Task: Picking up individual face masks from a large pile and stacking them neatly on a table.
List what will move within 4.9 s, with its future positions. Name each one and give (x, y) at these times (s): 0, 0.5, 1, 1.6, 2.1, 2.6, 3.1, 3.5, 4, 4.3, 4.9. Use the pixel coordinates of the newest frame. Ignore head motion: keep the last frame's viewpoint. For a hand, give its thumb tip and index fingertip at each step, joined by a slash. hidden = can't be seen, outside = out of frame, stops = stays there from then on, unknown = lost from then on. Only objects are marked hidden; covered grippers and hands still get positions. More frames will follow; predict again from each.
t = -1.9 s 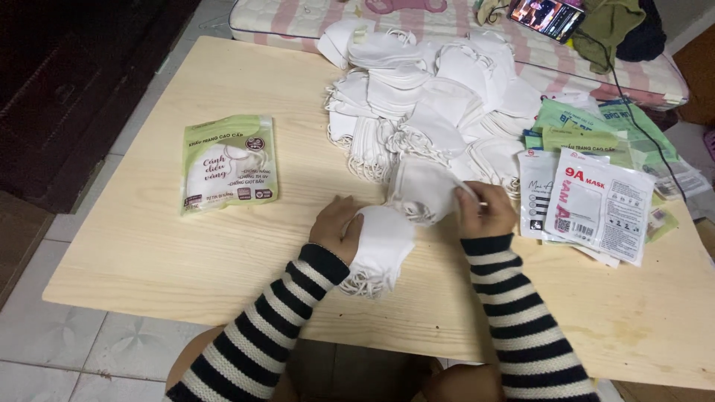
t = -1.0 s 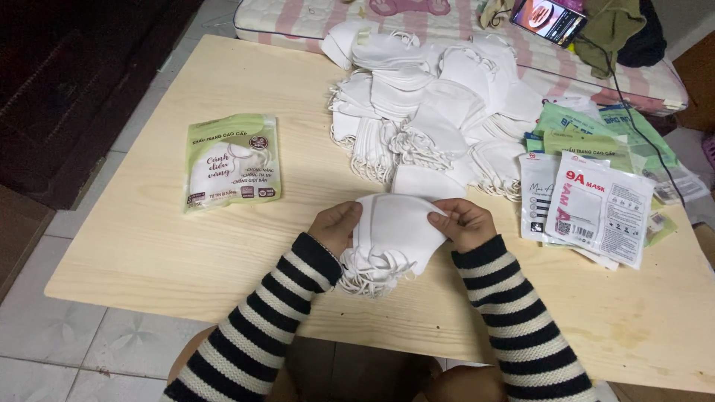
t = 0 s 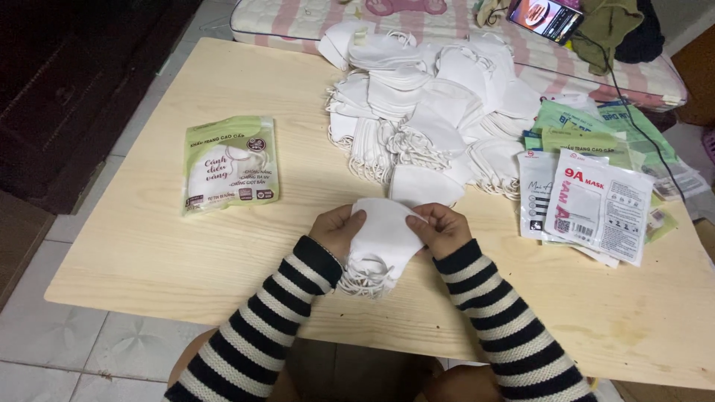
small stack of white face masks: hidden hidden hidden hidden hidden hidden hidden (414, 194) (431, 183) (411, 220) (354, 194)
white face mask: hidden (422, 190) (432, 189) (383, 229) hidden hidden hidden hidden hidden hidden hidden
white face mask: hidden hidden hidden hidden (422, 191) (438, 180) (382, 239) hidden hidden hidden hidden
left hand: (366, 211)/(371, 210) (349, 204)/(351, 200) (355, 207)/(357, 207) (354, 201)/(356, 204) (363, 211)/(363, 211) (353, 212)/(344, 188) (364, 217)/(362, 216) (362, 217)/(359, 213) (354, 203)/(359, 199) (354, 201)/(362, 199) (323, 183)/(327, 177)
right hand: (409, 218)/(412, 212) (435, 206)/(462, 182) (474, 183)/(479, 182) (419, 213)/(421, 213) (437, 197)/(457, 176) (467, 185)/(477, 183) (406, 228)/(413, 225) (428, 202)/(449, 174) (469, 179)/(471, 174) (441, 204)/(439, 200) (375, 242)/(391, 215)

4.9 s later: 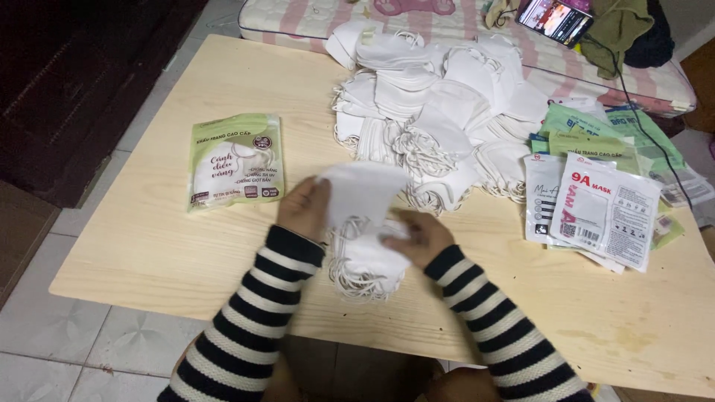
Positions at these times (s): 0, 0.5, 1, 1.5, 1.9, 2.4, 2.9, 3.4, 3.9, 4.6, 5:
stack of white face masks: (372, 257) (392, 235) (422, 195) (428, 191) stops
small stack of white face masks: (361, 193) (351, 188) (368, 217) (367, 220) (362, 214) (357, 202) (379, 246) (382, 236) (376, 235) stops
white face mask: hidden hidden hidden hidden (427, 200) (431, 209) (397, 244) hidden hidden hidden hidden
left hand: (330, 182)/(334, 176) (313, 176)/(321, 170) (342, 195)/(351, 195) (346, 197)/(354, 195) (345, 194)/(352, 191) (346, 194)/(355, 189) (377, 217)/(382, 210) (366, 215)/(372, 208) (357, 210)/(362, 208) (364, 213)/(369, 214) (361, 214)/(365, 214)
right hand: (380, 242)/(397, 216) (388, 236)/(409, 201) (430, 202)/(451, 167) (433, 203)/(447, 184) (445, 197)/(450, 189) (455, 192)/(456, 189) (406, 223)/(408, 219) (441, 205)/(458, 180) (441, 205)/(452, 185) (440, 209)/(455, 195) (453, 205)/(457, 200)

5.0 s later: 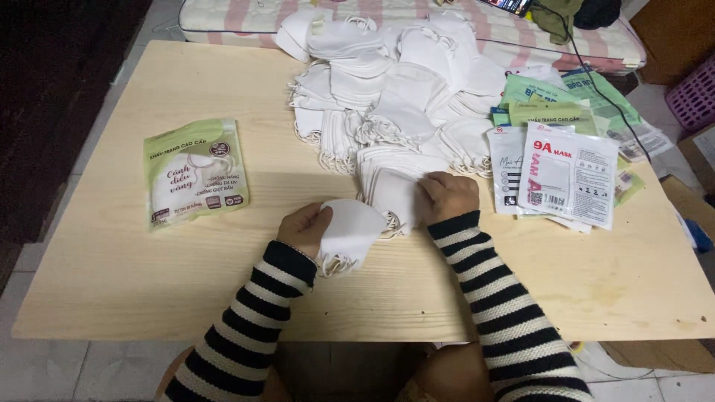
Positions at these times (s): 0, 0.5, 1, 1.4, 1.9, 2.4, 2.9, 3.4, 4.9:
small stack of white face masks: (349, 233) (340, 226) (349, 238) (355, 235) (348, 232) (352, 242) (358, 239) (345, 236) (362, 243)
white face mask: (399, 195) (402, 202) (367, 234) hidden hidden hidden hidden hidden hidden
white face mask: hidden hidden hidden (398, 190) (406, 192) (368, 235) hidden hidden hidden
left hand: (329, 211)/(334, 209) (325, 204)/(331, 201) (340, 207)/(341, 201) (340, 209)/(343, 203) (330, 206)/(336, 202) (343, 211)/(346, 206) (345, 210)/(345, 205) (327, 202)/(332, 199) (342, 220)/(355, 215)
right hand: (420, 189)/(423, 183) (428, 178)/(432, 173) (380, 210)/(381, 207) (412, 190)/(423, 179) (435, 172)/(439, 174) (379, 213)/(385, 210) (411, 199)/(426, 180) (422, 181)/(432, 178) (417, 196)/(430, 177)

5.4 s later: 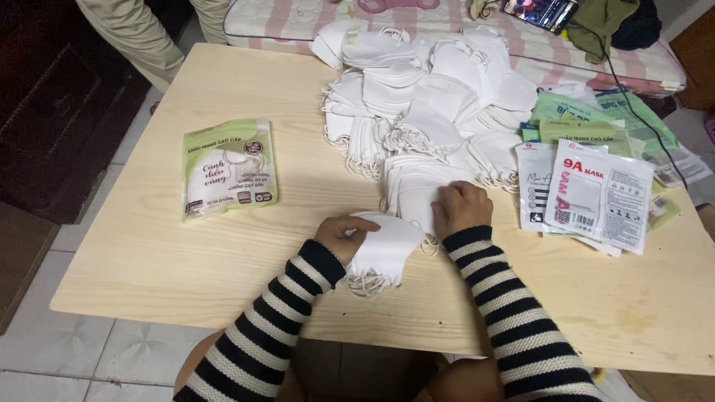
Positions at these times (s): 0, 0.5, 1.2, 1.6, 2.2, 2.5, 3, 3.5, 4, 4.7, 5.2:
white face mask: hidden hidden (422, 195) (433, 194) (391, 232) hidden hidden hidden hidden hidden hidden
white face mask: hidden hidden hidden hidden hidden (420, 190) (428, 193) (402, 223) (396, 220) (388, 236) hidden
left hand: (364, 225)/(378, 222) (368, 216)/(369, 217) (371, 226)/(369, 228) (361, 210)/(355, 206) (363, 210)/(369, 207) (363, 212)/(367, 210) (361, 211)/(364, 211) (361, 207)/(364, 206) (357, 207)/(363, 207) (366, 215)/(370, 215) (370, 219)/(368, 217)
right hand: (436, 204)/(443, 192) (465, 183)/(476, 182) (441, 202)/(457, 187) (464, 184)/(469, 184) (409, 218)/(415, 213) (432, 195)/(449, 183) (458, 181)/(461, 186) (428, 199)/(435, 196) (429, 197)/(433, 194) (409, 214)/(412, 210) (433, 201)/(448, 181)

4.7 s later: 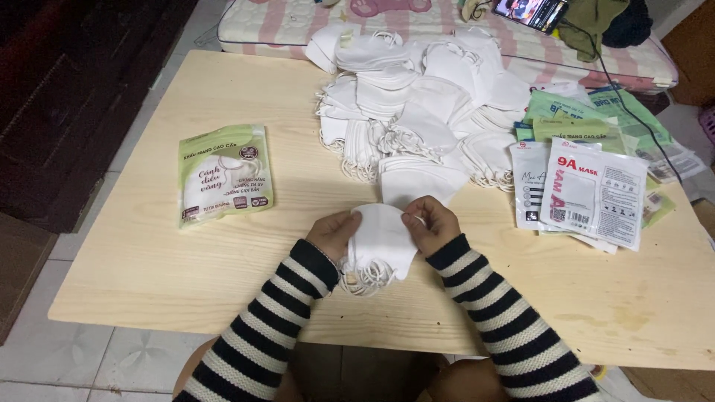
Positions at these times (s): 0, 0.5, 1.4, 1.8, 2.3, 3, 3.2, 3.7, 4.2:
small stack of white face masks: (374, 250) (376, 249) (375, 247) (379, 252) (382, 251) (372, 243) (371, 243) (365, 239) (366, 239)
white face mask: hidden (415, 195) (381, 235) hidden hidden hidden hidden hidden hidden
white face mask: hidden hidden hidden (413, 192) (420, 182) (376, 231) hidden hidden hidden
white face mask: hidden hidden hidden hidden hidden hidden hidden (412, 186) (418, 202)
left hand: (362, 217)/(367, 217) (367, 221)/(364, 219) (353, 203)/(357, 212) (362, 221)/(358, 216) (361, 228)/(372, 224) (364, 209)/(360, 209) (346, 205)/(347, 200) (333, 199)/(339, 192) (331, 202)/(338, 196)
right hand: (405, 215)/(408, 211) (429, 201)/(444, 182) (400, 220)/(403, 220) (427, 191)/(444, 174) (447, 178)/(457, 177) (394, 216)/(401, 212) (422, 189)/(437, 174) (437, 191)/(448, 178) (447, 190)/(454, 184)

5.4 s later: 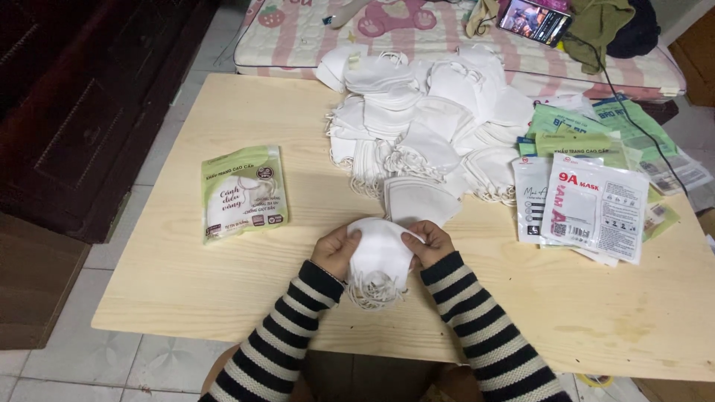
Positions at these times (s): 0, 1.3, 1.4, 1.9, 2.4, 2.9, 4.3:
white face mask: (421, 203) (410, 216) (398, 236) (382, 251) hidden hidden hidden
left hand: (359, 227)/(366, 224) (355, 229)/(361, 227) (352, 225)/(357, 221) (360, 230)/(366, 224) (366, 236)/(371, 234) stops
right hand: (404, 233)/(409, 233) (443, 210)/(448, 202) (423, 227)/(426, 221) (405, 241)/(408, 238) (436, 214)/(454, 192) (427, 216)/(442, 210) (444, 214)/(456, 208)

